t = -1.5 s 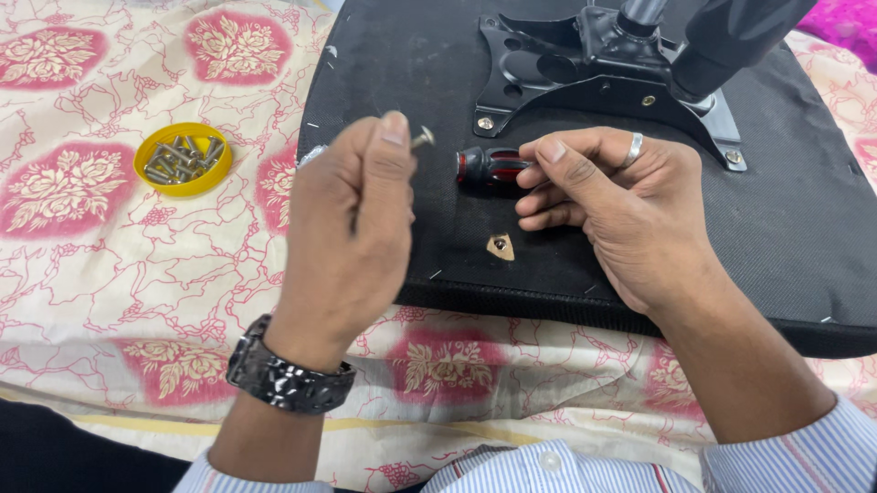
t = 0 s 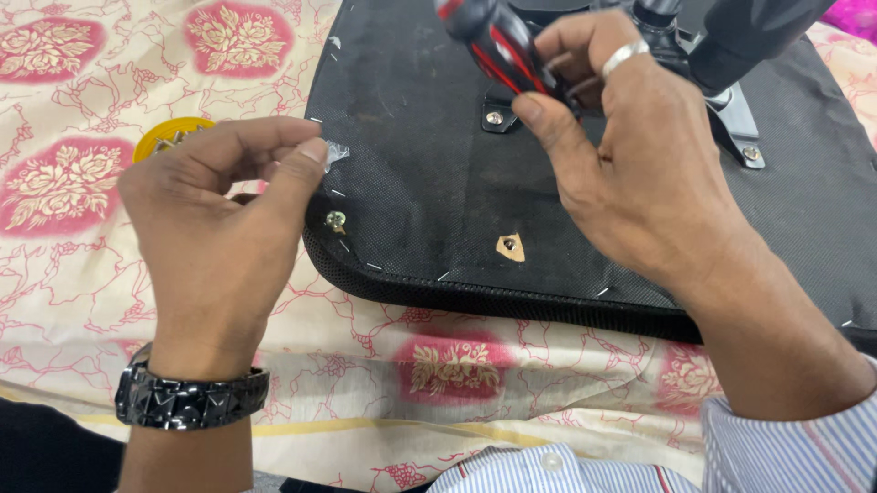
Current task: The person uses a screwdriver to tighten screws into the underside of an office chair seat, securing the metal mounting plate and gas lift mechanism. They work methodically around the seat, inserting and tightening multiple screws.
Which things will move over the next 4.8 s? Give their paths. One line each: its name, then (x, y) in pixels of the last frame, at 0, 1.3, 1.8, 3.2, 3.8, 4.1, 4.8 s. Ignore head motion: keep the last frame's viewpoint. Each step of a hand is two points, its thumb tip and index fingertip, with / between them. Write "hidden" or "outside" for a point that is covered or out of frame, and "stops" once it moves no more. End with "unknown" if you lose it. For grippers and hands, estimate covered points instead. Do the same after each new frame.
red and black screwdriver: (528, 71) (333, 16) (328, 30) (331, 40) (316, 57) (319, 62) (323, 62)
left hand: (309, 152)/(311, 138) (335, 167)/(336, 133) (331, 177)/(337, 145) (313, 190)/(326, 153) (316, 201)/(329, 173) (326, 195)/(332, 168) (328, 197)/(320, 172)
right hand: (518, 95)/(533, 54) (316, 124)/(308, 31) (315, 145)/(322, 148) (316, 145)/(315, 149) (301, 165)/(318, 162) (305, 159)/(324, 165) (298, 128)/(297, 79)

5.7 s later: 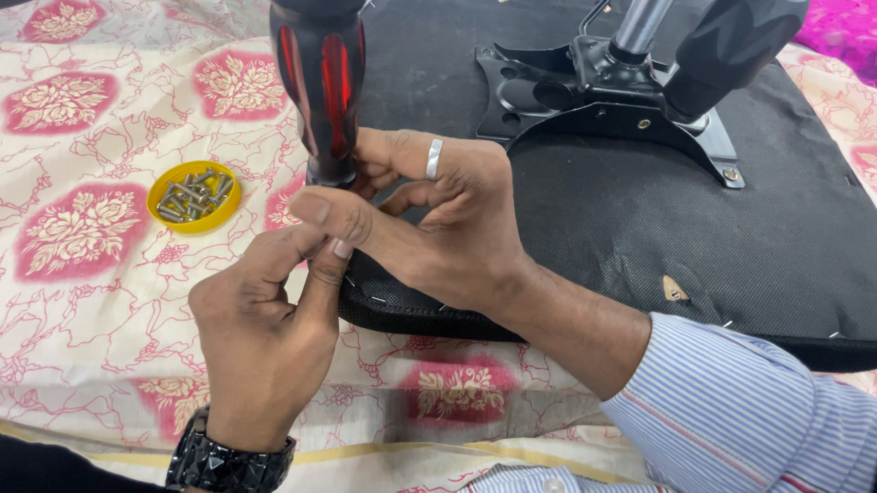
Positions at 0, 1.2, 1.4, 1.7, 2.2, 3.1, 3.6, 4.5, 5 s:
red and black screwdriver: (329, 137) (306, 127) (293, 121) (305, 126) (285, 126) (283, 127) (275, 128) (303, 113) (276, 125)
left hand: (341, 244)/(333, 231) (344, 242)/(326, 221) (335, 245)/(320, 227) (338, 246)/(323, 228) (338, 251)/(321, 233) (339, 261)/(327, 238) (331, 264)/(320, 239) (320, 251)/(323, 231) (337, 246)/(332, 230)
right hand: (310, 214)/(325, 181) (320, 201)/(336, 175) (309, 209)/(328, 183) (308, 218)/(326, 198) (306, 221)/(307, 207) (314, 219)/(306, 190) (315, 222)/(304, 188) (320, 210)/(298, 181) (314, 217)/(288, 204)

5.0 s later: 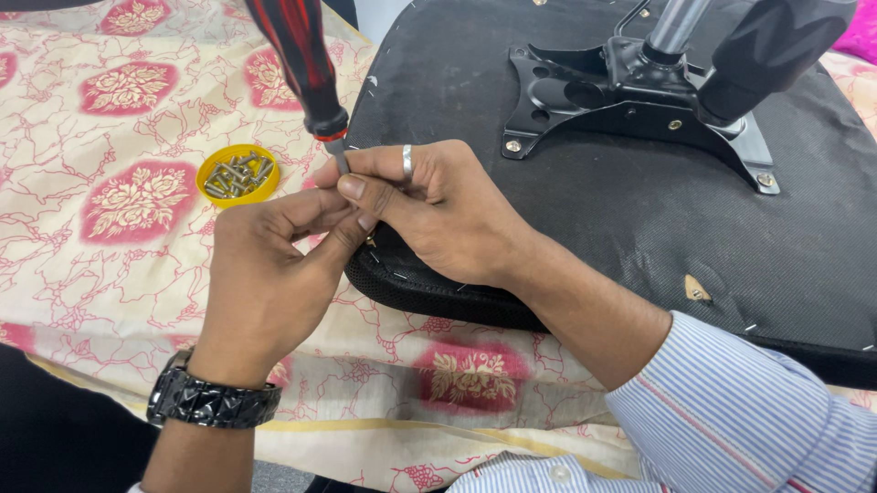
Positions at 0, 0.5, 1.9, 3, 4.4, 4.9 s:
red and black screwdriver: (319, 101) (329, 110) (345, 95) (350, 99) (340, 99) (360, 111)
right hand: (347, 185)/(324, 175) (347, 197)/(346, 179) (349, 189)/(350, 170) (345, 186)/(344, 172) (348, 181)/(334, 145) (354, 178)/(351, 168)

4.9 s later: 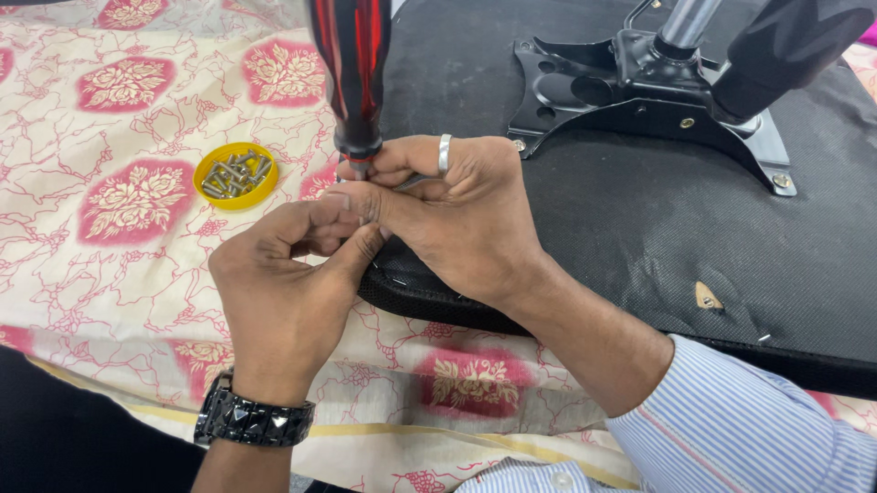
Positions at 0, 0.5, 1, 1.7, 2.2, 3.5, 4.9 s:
red and black screwdriver: (358, 118) (315, 109) (301, 95) (344, 86) (333, 85) (337, 92) (310, 102)
left hand: (375, 227)/(355, 208) (371, 219)/(359, 205) (380, 217)/(367, 209) stops
right hand: (351, 190)/(347, 179) (339, 188)/(333, 155) (360, 199)/(356, 167) (381, 184)/(375, 151) (380, 190)/(378, 150) (381, 188)/(375, 154) (367, 195)/(364, 161)

